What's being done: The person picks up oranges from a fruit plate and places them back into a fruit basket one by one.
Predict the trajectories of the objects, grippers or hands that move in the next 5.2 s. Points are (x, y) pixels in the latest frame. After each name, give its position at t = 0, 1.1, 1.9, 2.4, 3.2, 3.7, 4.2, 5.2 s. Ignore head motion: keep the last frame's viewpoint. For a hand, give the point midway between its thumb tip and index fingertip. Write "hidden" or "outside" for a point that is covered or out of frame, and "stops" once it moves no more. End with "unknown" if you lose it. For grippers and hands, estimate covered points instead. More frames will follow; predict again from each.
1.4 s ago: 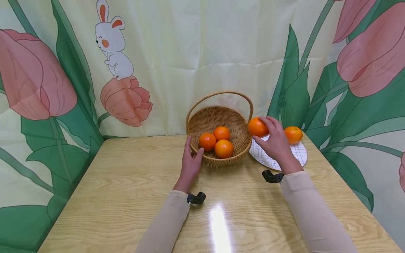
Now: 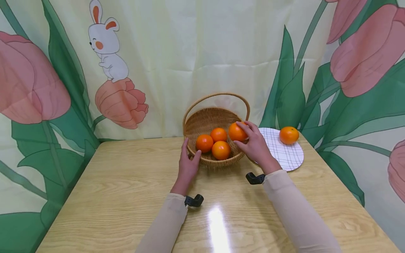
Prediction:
right hand: (238, 133) (238, 136) (246, 133) (255, 129) (269, 127) (275, 127) (280, 126) (288, 127)

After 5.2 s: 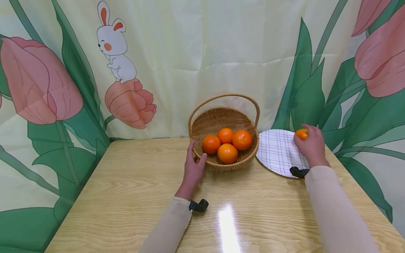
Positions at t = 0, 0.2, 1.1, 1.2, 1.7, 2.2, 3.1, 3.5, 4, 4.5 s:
bright yellowish orange: (304, 136) (304, 136) (303, 136) (303, 136) (302, 137) (297, 137) (280, 135) (271, 135) (257, 137) (241, 142)
right hand: (303, 129) (305, 130) (305, 134) (305, 134) (303, 135) (299, 134) (282, 132) (272, 132) (258, 135) (242, 140)

